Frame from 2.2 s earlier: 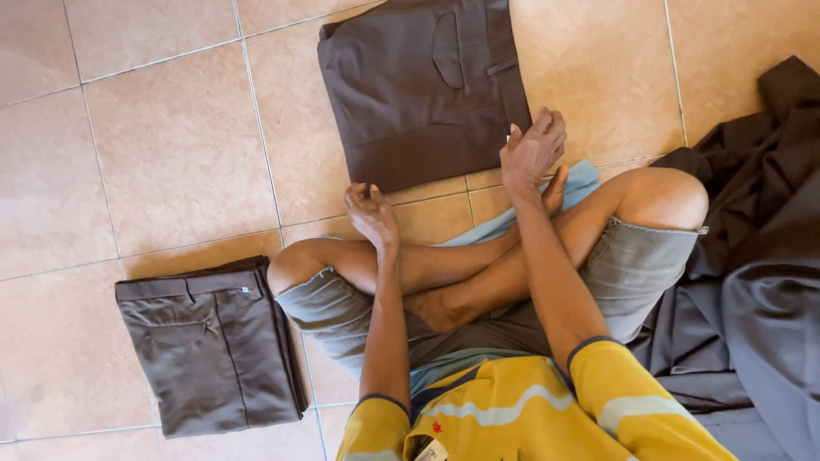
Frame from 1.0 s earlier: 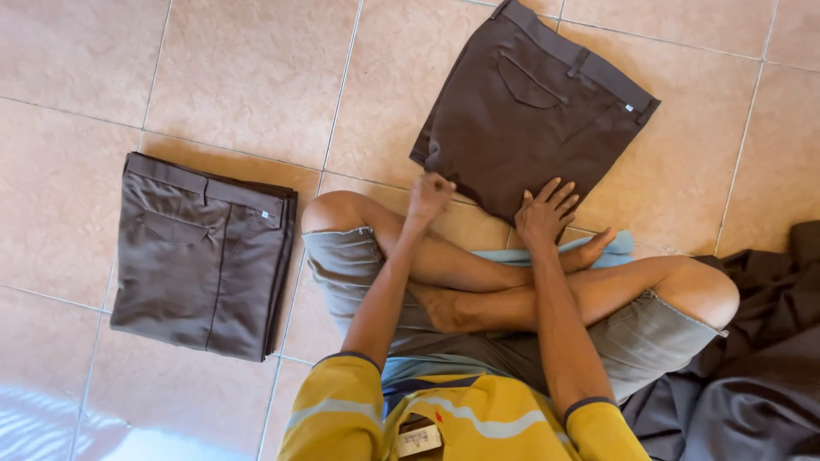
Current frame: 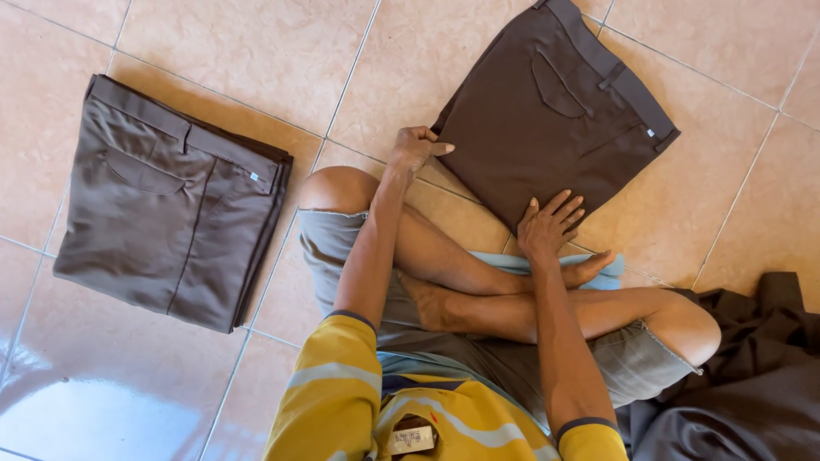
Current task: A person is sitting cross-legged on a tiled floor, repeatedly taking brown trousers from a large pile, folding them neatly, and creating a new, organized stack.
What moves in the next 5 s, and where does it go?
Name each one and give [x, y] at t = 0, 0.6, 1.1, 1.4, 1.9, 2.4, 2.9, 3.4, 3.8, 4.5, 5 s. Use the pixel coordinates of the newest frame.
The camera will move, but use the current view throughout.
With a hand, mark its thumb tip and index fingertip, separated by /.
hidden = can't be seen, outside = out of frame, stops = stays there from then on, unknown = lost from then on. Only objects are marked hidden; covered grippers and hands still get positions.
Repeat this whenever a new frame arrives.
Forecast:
folded brown trousers: [551, 122] [552, 119] [554, 122] [551, 120] [551, 122] [553, 138] [549, 136] [543, 140] [529, 135] [516, 129] [496, 137]
left hand: [450, 146]/[439, 143] [438, 143]/[432, 145] [442, 145]/[436, 138] [435, 145]/[420, 132] [431, 141]/[423, 143] [435, 140]/[430, 140] [434, 130]/[426, 131] [419, 132]/[397, 135] [404, 113]/[371, 100] [485, 177]/[477, 170] [456, 154]/[440, 124]
right hand: [536, 198]/[570, 191] [536, 198]/[570, 191] [536, 199]/[569, 192] [536, 199]/[570, 192] [537, 198]/[571, 192] [559, 219]/[598, 219] [538, 237]/[555, 231] [545, 239]/[567, 235] [512, 230]/[513, 252] [572, 202]/[610, 189] [560, 189]/[568, 194]

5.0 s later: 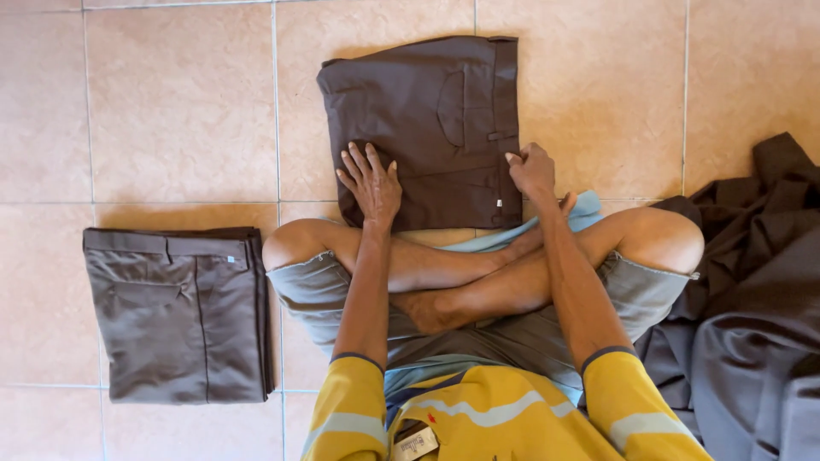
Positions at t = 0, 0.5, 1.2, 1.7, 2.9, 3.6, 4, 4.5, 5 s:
folded brown trousers: [425, 133] [431, 127] [431, 118] [431, 111] [439, 121] [423, 127] [258, 179] [70, 374] [115, 362]
left hand: [393, 165]/[367, 145] [407, 159]/[370, 139] [400, 151]/[348, 138] [402, 146]/[349, 131] [372, 148]/[334, 145] [358, 149]/[340, 140] [198, 220]/[196, 218] [82, 437]/[94, 428] [190, 385]/[149, 414]
right hand: [510, 153]/[521, 154] [504, 160]/[529, 155] [469, 160]/[502, 119] [467, 159]/[501, 118] [510, 135]/[533, 138] [500, 112]/[516, 104] [352, 99]/[362, 85] [131, 244]/[127, 226] [164, 287]/[140, 260]

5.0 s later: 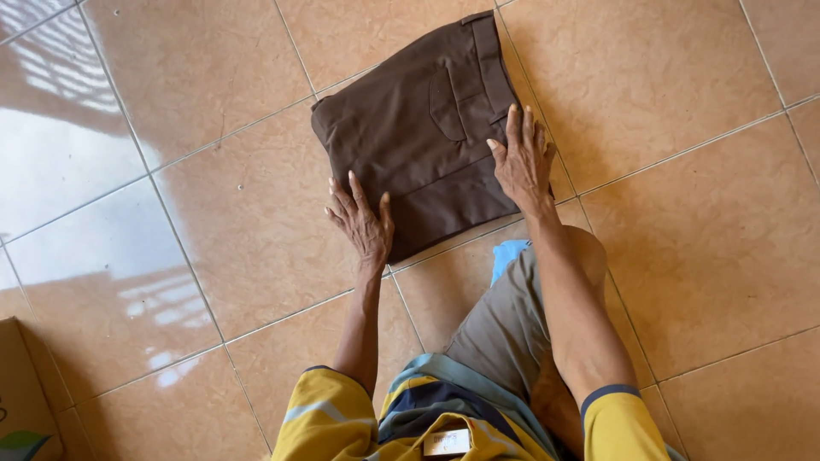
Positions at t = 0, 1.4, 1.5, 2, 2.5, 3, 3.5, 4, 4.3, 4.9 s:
folded brown trousers: [423, 138] [481, 187] stops
brown trousers: hidden hidden outside outside outside outside outside outside outside [705, 343]
left hand: [387, 196]/[351, 174] [647, 273]/[660, 232] [700, 337]/[727, 296] outside outside outside outside outside outside [703, 366]/[689, 303]
right hand: [492, 140]/[512, 106] [742, 391]/[770, 384] outside outside outside outside outside outside outside [707, 424]/[808, 433]

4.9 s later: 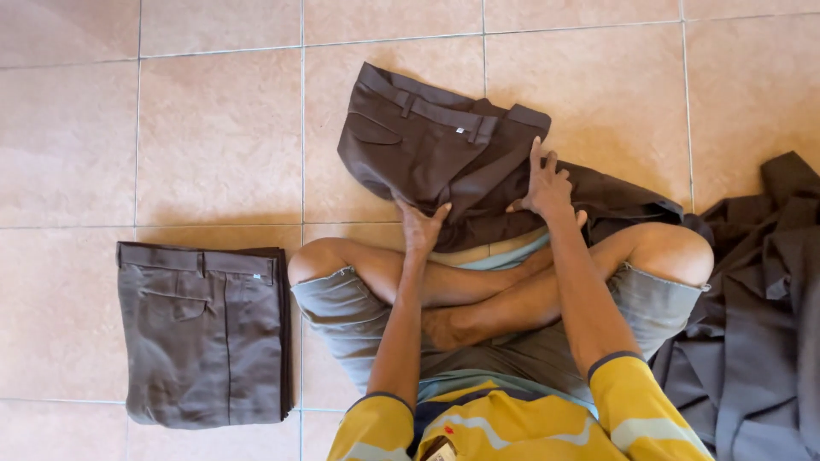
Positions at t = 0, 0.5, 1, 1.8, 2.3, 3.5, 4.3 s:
brown trousers: [461, 173] [477, 125] [434, 181] [434, 180] [438, 177] [437, 194] [442, 190]
left hand: [448, 202]/[400, 187] [430, 134]/[426, 108] [363, 201]/[351, 156] [423, 198]/[407, 179] [464, 226]/[440, 186] [347, 202]/[356, 204] [453, 207]/[446, 202]
right hand: [511, 211]/[539, 141] [500, 163]/[509, 137] [442, 247]/[449, 237] [479, 202]/[483, 196] [480, 216]/[481, 210] [474, 250]/[497, 240] [495, 202]/[500, 204]

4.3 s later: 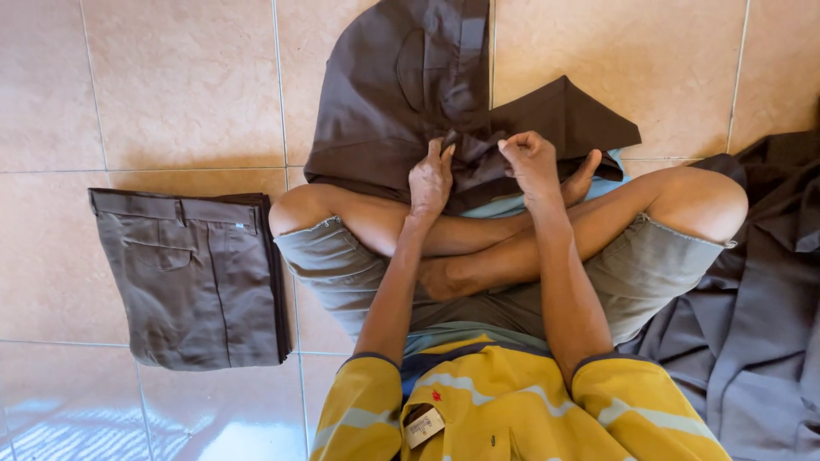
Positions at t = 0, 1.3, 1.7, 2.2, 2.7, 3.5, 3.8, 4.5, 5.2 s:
brown trousers: [442, 128] [426, 128] [420, 138] [411, 124] [444, 107] [477, 100] stops
left hand: [453, 149]/[445, 144] [417, 115]/[416, 92] [421, 130]/[423, 108] [281, 87]/[284, 88] [242, 120]/[242, 126] [259, 136]/[256, 140] [258, 135]/[253, 142] [259, 131]/[254, 152] [258, 135]/[257, 148]
right hand: [501, 143]/[507, 145] [465, 148]/[476, 135] [445, 138]/[453, 130] [418, 168]/[440, 128] [563, 117]/[566, 90] [537, 95]/[540, 95] [520, 141]/[528, 129] [503, 151]/[503, 142] [511, 142]/[514, 139]

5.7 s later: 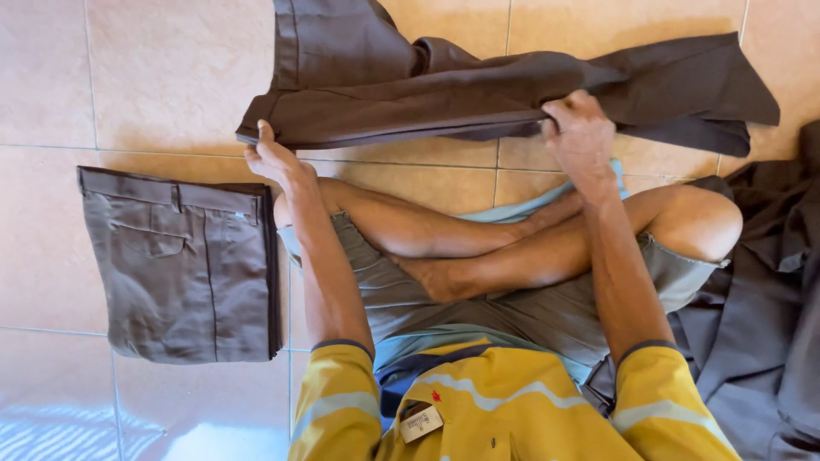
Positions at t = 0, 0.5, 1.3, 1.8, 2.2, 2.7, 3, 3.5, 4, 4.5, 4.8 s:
brown trousers: [487, 93] [519, 87] [499, 67] [495, 71] [437, 83] [434, 74] [443, 65] [464, 36] [480, 73] [434, 84] [444, 85]
left hand: [261, 125]/[265, 132] [304, 45]/[296, 54] [477, 148]/[468, 106] [410, 102]/[418, 88] [331, 130]/[333, 112] [334, 131]/[336, 113] [342, 124]/[346, 108] [318, 78]/[325, 52] [435, 129]/[435, 99] [406, 163]/[397, 119] [395, 111]/[394, 103]
right hand: [555, 120]/[546, 112] [711, 56]/[702, 37] [526, 133]/[526, 123] [567, 108]/[564, 103] [606, 109]/[611, 88] [590, 110]/[607, 89] [688, 80]/[718, 42] [799, 22]/outside [576, 122]/[585, 101] [615, 121]/[638, 116] [655, 112]/[667, 102]

